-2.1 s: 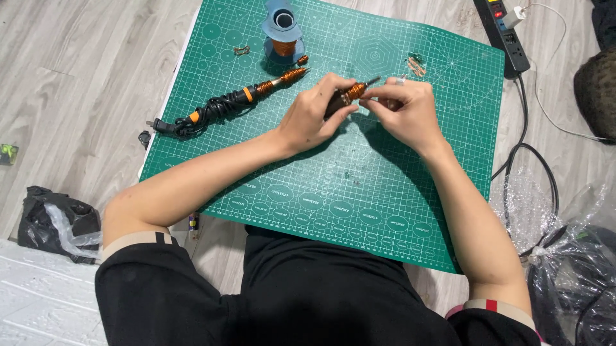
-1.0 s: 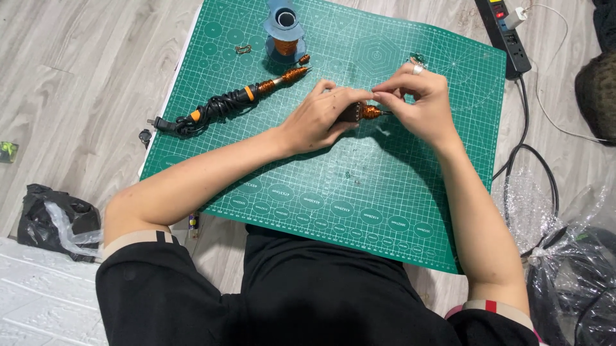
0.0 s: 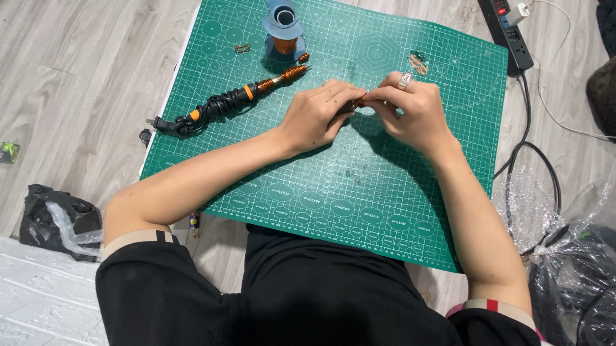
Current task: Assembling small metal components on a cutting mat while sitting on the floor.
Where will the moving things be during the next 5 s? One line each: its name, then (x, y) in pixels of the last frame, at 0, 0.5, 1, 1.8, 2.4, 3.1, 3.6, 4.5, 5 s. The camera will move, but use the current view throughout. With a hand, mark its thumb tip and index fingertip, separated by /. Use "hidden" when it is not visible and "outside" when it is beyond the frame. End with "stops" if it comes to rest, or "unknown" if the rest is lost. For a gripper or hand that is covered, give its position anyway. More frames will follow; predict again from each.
motor armature with copper windings: (345, 105) (350, 118) (352, 116) (335, 86) (333, 100) (329, 99) (335, 119) (349, 121) (353, 134)
left hand: (354, 109)/(363, 95) (358, 122)/(366, 111) (364, 120)/(374, 106) (341, 94)/(350, 64) (350, 99)/(349, 87) (346, 97)/(344, 90) (352, 116)/(353, 119) (368, 129)/(375, 118) (374, 146)/(376, 145)
right hand: (372, 94)/(367, 99) (372, 106)/(376, 109) (373, 101)/(374, 100) (359, 114)/(359, 107) (359, 102)/(360, 102) (375, 94)/(369, 87) (371, 100)/(370, 89) (356, 113)/(361, 116) (349, 119)/(350, 117)

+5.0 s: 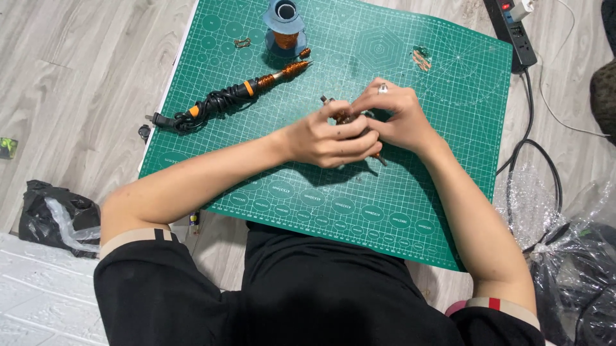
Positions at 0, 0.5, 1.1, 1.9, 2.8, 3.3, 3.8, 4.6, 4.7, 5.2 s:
motor armature with copper windings: (354, 131) (356, 139) (364, 141) (365, 141) (363, 141) (359, 131) (360, 133) (360, 127) (362, 130) (366, 146)
left hand: (376, 143)/(378, 142) (362, 164)/(375, 158) (358, 172)/(367, 167) (362, 168)/(369, 168) (362, 168)/(366, 168) (364, 156)/(368, 158) (367, 160)/(368, 161) (365, 148)/(369, 152) (365, 152)/(367, 155) (360, 175)/(361, 174)
right hand: (351, 116)/(351, 113) (348, 125)/(346, 110) (379, 107)/(359, 101) (377, 95)/(379, 83) (365, 108)/(369, 109) (402, 102)/(399, 88) (372, 114)/(371, 110) (393, 82)/(395, 84) (391, 88)/(391, 89) (384, 79)/(390, 81)

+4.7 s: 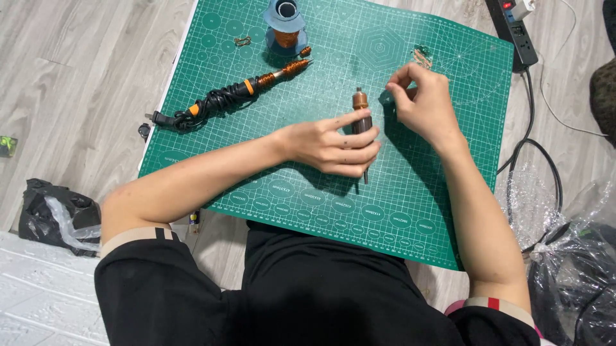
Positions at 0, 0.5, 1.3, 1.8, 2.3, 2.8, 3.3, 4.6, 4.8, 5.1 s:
motor armature with copper windings: (363, 130) (367, 145) (367, 156) (369, 150) (367, 147) (363, 134) (364, 134) (361, 134) (360, 136) (364, 126)
left hand: (366, 151)/(369, 155) (361, 175)/(362, 174) (357, 176)/(353, 183) (360, 175)/(358, 180) (363, 176)/(364, 175) (368, 154)/(367, 160) (373, 158)/(367, 157) (366, 152)/(376, 146) (369, 153)/(377, 147) (375, 145)/(383, 136)
right hand: (392, 87)/(392, 89) (385, 78)/(392, 80) (392, 73)/(400, 72) (419, 56)/(424, 58) (440, 46)/(446, 50) (427, 76)/(433, 75) (374, 108)/(356, 98) (398, 79)/(402, 82) (374, 84)/(374, 74) (398, 81)/(385, 72)

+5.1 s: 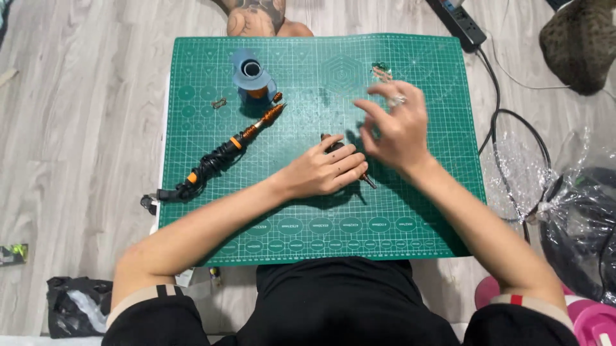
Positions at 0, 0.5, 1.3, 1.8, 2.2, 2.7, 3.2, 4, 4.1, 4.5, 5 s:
motor armature with copper windings: (346, 158) (341, 153) (336, 145) (339, 161) (348, 158) (344, 149) (344, 152) (340, 140) (342, 143) (343, 148) (338, 133)
left hand: (357, 173)/(364, 164) (356, 164)/(363, 156) (353, 149)/(359, 127) (352, 162)/(360, 146) (348, 160)/(370, 146) (352, 151)/(366, 134) (353, 154)/(368, 141) (348, 142)/(359, 122) (348, 148)/(362, 129) (349, 150)/(364, 134) (345, 136)/(357, 116)
right hand: (369, 116)/(356, 110) (379, 150)/(352, 127) (368, 152)/(363, 148) (364, 147)/(366, 154) (375, 141)/(378, 140) (380, 143)/(377, 140) (373, 143)/(373, 148) (363, 149)/(362, 152) (364, 147)/(364, 150) (374, 138)/(375, 144) (372, 135)/(373, 142)

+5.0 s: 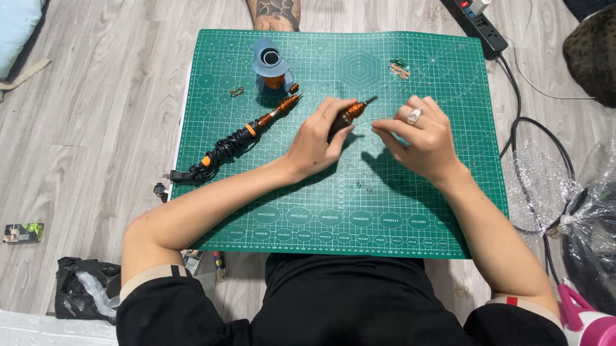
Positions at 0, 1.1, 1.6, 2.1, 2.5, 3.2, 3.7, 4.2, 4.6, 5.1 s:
motor armature with copper windings: (342, 121) (332, 112) (340, 132) (342, 147) (337, 124) (337, 131) (340, 138) (344, 149) (342, 133) (340, 131)
left hand: (349, 124)/(358, 101) (343, 111)/(346, 84) (358, 131)/(357, 116) (359, 156)/(364, 129) (353, 126)/(353, 108) (355, 128)/(355, 118) (354, 132)/(361, 133) (355, 161)/(367, 135) (359, 135)/(365, 112) (358, 134)/(367, 119)
right hand: (376, 118)/(378, 125) (368, 139)/(355, 141) (376, 132)/(368, 134) (375, 130)/(370, 126) (369, 133)/(365, 133) (368, 135)/(367, 124) (383, 124)/(379, 117) (375, 130)/(372, 126) (379, 127)/(374, 121) (379, 129)/(374, 129)

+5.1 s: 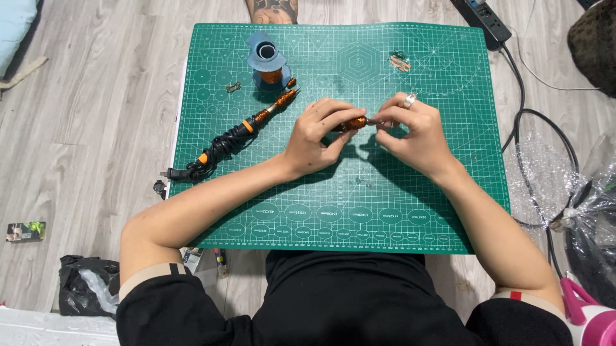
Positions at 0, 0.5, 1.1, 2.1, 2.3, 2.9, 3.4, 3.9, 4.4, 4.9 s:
motor armature with copper windings: (338, 125) (339, 132) (348, 157) (359, 168) (361, 170) (366, 160) (371, 161) (375, 167) (378, 173) (376, 164)
left hand: (357, 127)/(365, 112) (363, 136)/(368, 125) (363, 175)/(367, 171) (365, 192)/(367, 190) (368, 193)/(368, 191) (374, 188)/(372, 187) (381, 187)/(378, 188) (382, 198)/(382, 197) (383, 196)/(385, 197) (386, 183)/(387, 184)
right hand: (378, 123)/(373, 123) (365, 137)/(371, 135) (359, 149)/(361, 146) (372, 127)/(359, 117) (377, 128)/(364, 116) (378, 137)/(361, 117) (380, 139)/(358, 118) (382, 148)/(363, 130) (401, 119)/(390, 125) (399, 142)/(375, 127)

